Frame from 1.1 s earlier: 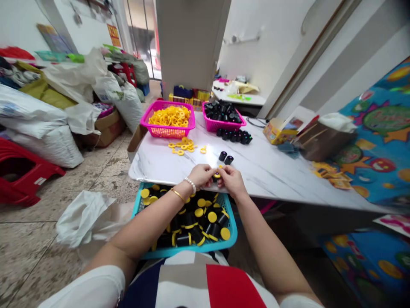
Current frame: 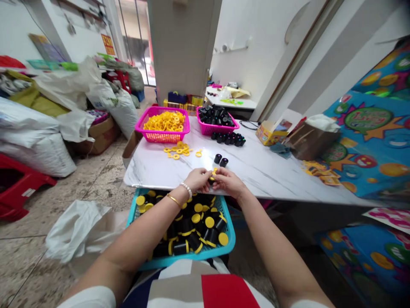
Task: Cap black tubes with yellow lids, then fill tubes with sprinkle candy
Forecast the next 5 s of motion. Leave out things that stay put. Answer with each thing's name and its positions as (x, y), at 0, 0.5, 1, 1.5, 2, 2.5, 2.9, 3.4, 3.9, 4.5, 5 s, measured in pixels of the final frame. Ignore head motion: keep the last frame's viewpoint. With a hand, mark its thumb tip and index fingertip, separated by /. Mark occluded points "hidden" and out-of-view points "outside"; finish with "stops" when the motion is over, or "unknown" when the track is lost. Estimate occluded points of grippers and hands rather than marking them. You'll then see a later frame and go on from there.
black tube: (211, 181) (210, 179) (200, 177) (203, 180) (204, 181) (202, 205) hidden hidden hidden hidden hidden
yellow lid: (213, 175) (212, 174) (206, 177) (207, 177) (207, 178) (206, 204) hidden hidden hidden hidden hidden
black tube: (218, 158) (218, 158) (218, 158) (218, 158) (218, 158) (218, 158) (218, 158) (218, 158) (218, 158) (209, 164) (202, 177)
yellow lid: hidden hidden hidden hidden hidden hidden hidden (180, 164) (196, 168) (219, 174) (206, 174)
left hand: (213, 171)/(212, 178) (210, 168)/(211, 175) (207, 182)/(206, 176) (206, 183)/(210, 179) (208, 184)/(210, 181) (208, 211)/(204, 201) (175, 159)/(174, 156) (175, 164)/(176, 164) (192, 169)/(195, 168) (211, 168)/(212, 164) (204, 180)/(207, 174)
right hand: (211, 176)/(214, 175) (210, 170)/(214, 171) (212, 174)/(209, 174) (209, 174)/(207, 173) (205, 177)/(207, 174) (211, 178)/(209, 178) (213, 177)/(212, 179) (206, 175)/(207, 179) (198, 171)/(194, 172) (220, 170)/(220, 173) (206, 167)/(210, 172)

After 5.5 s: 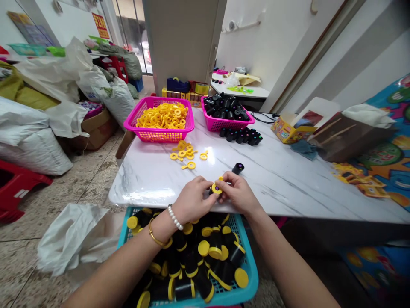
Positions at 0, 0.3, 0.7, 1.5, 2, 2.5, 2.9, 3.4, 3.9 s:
black tube: (212, 190) (216, 193) (216, 194) (214, 197) (213, 197) (213, 205) hidden hidden hidden
yellow lid: (217, 187) (219, 189) (220, 191) (219, 197) (217, 197) (219, 208) hidden hidden hidden
left hand: (217, 193)/(217, 192) (220, 184)/(215, 191) (218, 185)/(217, 192) (216, 203)/(219, 196) (216, 204)/(217, 197) (186, 162)/(191, 161) (198, 187)/(197, 183) (223, 197)/(227, 195) (231, 193)/(229, 189)
right hand: (215, 181)/(223, 185) (217, 181)/(222, 186) (224, 178)/(222, 184) (226, 197)/(223, 194) (215, 195)/(220, 193) (218, 209)/(214, 204) (220, 214)/(213, 211) (230, 191)/(221, 192) (295, 175)/(292, 174)

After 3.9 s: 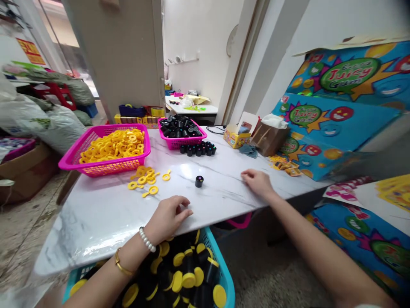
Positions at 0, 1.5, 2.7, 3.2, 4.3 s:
black tube: (199, 181) (150, 218) (151, 215) (147, 220) (152, 225)
yellow lid: (153, 190) (153, 216) (146, 213) (144, 221) (148, 222)
left hand: (192, 211)/(191, 207) (146, 228)/(146, 215) (141, 213)/(147, 228) (133, 206)/(146, 222) (143, 222)/(147, 227)
right hand: (241, 177)/(240, 176) (143, 213)/(143, 214) (136, 213)/(144, 210) (133, 222)/(147, 214) (143, 235)/(136, 224)

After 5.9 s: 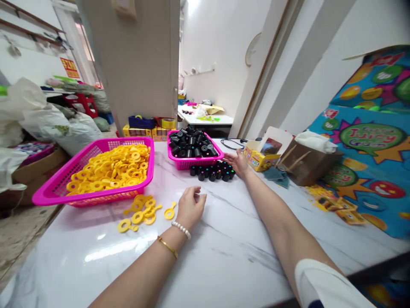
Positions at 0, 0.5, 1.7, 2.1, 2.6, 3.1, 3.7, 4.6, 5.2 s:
bunch of black tubes: (213, 171) (214, 172) (216, 173) (217, 174) (218, 175) (220, 176) (219, 179) (221, 185) (222, 192)
left hand: (204, 195)/(202, 189) (206, 197)/(204, 190) (221, 183)/(213, 178) (215, 180)/(210, 176) (196, 164)/(196, 167) (203, 164)/(205, 170) (202, 160)/(204, 167) (204, 163)/(209, 167) (203, 171)/(208, 176)
right hand: (238, 147)/(223, 154) (231, 149)/(216, 160) (226, 157)/(218, 164) (225, 158)/(217, 164) (222, 159)/(213, 165) (221, 160)/(212, 165) (219, 163)/(210, 167) (230, 159)/(213, 169) (224, 167)/(212, 174)

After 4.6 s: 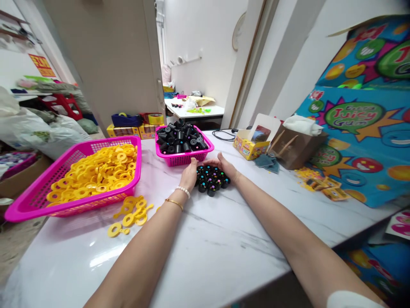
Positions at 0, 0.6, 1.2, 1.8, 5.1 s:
bunch of black tubes: (212, 178) (212, 183) (207, 195) (205, 208) (206, 215)
left hand: (193, 157)/(200, 161) (192, 166)/(198, 170) (186, 177)/(194, 179) (179, 191)/(192, 192) unknown
right hand: (219, 151)/(203, 162) (213, 160)/(202, 168) (202, 173)/(194, 179) (200, 181)/(188, 190) unknown

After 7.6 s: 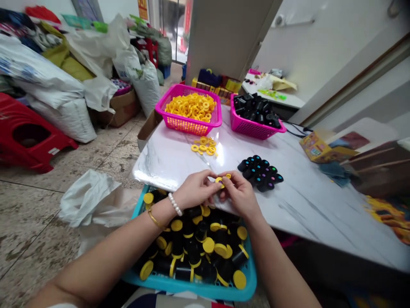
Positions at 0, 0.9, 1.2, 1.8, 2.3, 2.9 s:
black tube: (217, 186) (216, 189) (219, 219) hidden hidden hidden
yellow lid: (220, 181) (221, 189) (227, 227) hidden hidden hidden
yellow lid: hidden hidden hidden hidden (214, 171) (243, 202)
left hand: (223, 185)/(221, 182) (213, 205)/(216, 185) (142, 213)/(146, 202) (187, 166)/(190, 159) (211, 171)/(210, 172) (245, 171)/(245, 161)
right hand: (221, 177)/(219, 178) (221, 186)/(214, 180) (227, 225)/(217, 217) (234, 224)/(225, 214) (243, 217)/(237, 204) (247, 201)/(244, 192)

